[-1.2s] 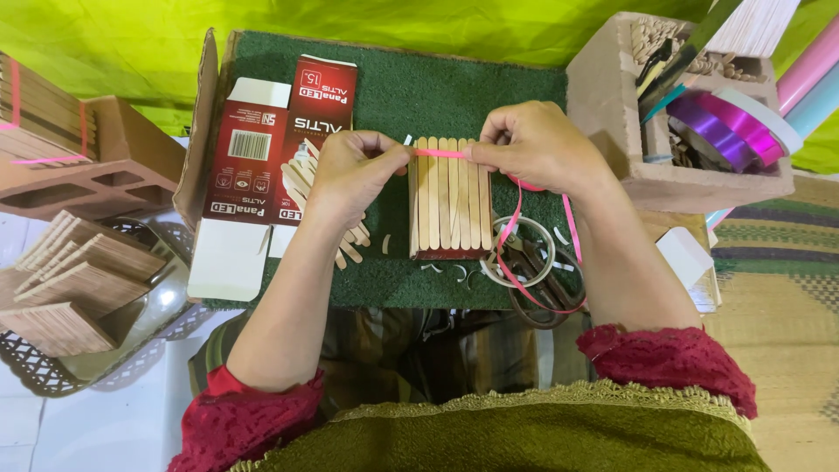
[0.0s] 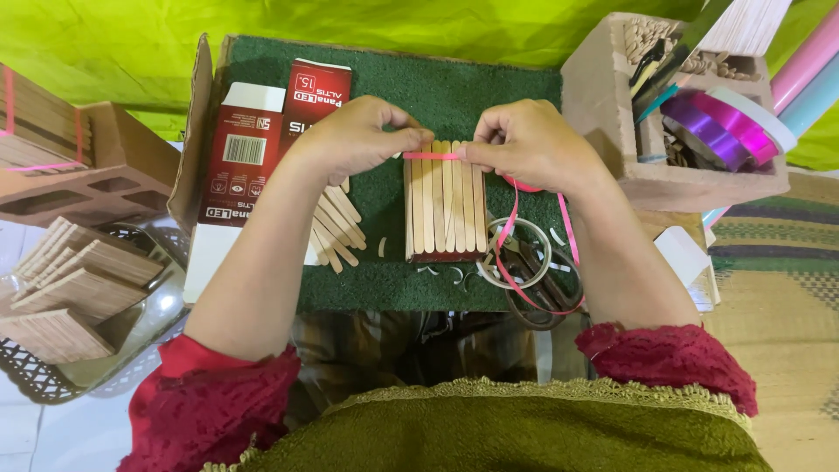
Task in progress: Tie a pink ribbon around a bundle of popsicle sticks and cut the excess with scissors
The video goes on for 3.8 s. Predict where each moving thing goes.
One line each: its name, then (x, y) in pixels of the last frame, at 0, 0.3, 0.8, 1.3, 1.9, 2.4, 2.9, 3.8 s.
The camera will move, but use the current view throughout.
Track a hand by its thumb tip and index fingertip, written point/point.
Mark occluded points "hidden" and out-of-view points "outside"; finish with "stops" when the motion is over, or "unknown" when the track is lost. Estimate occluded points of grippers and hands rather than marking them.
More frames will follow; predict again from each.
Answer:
pink ribbon: (443, 156) (444, 156) (450, 157) (451, 157) (468, 157) stops
left hand: (429, 138)/(431, 144) (442, 149)/(432, 153) (440, 161)/(429, 159) (459, 159)/(448, 156) (463, 159)/(459, 156) (477, 163)/(469, 159) (456, 163)/(453, 153) (476, 160)/(454, 164)
right hand: (461, 155)/(475, 160) (462, 154)/(476, 159) (460, 157)/(476, 163) (469, 157)/(473, 158) (487, 157)/(488, 158) (485, 160)/(486, 164) stops

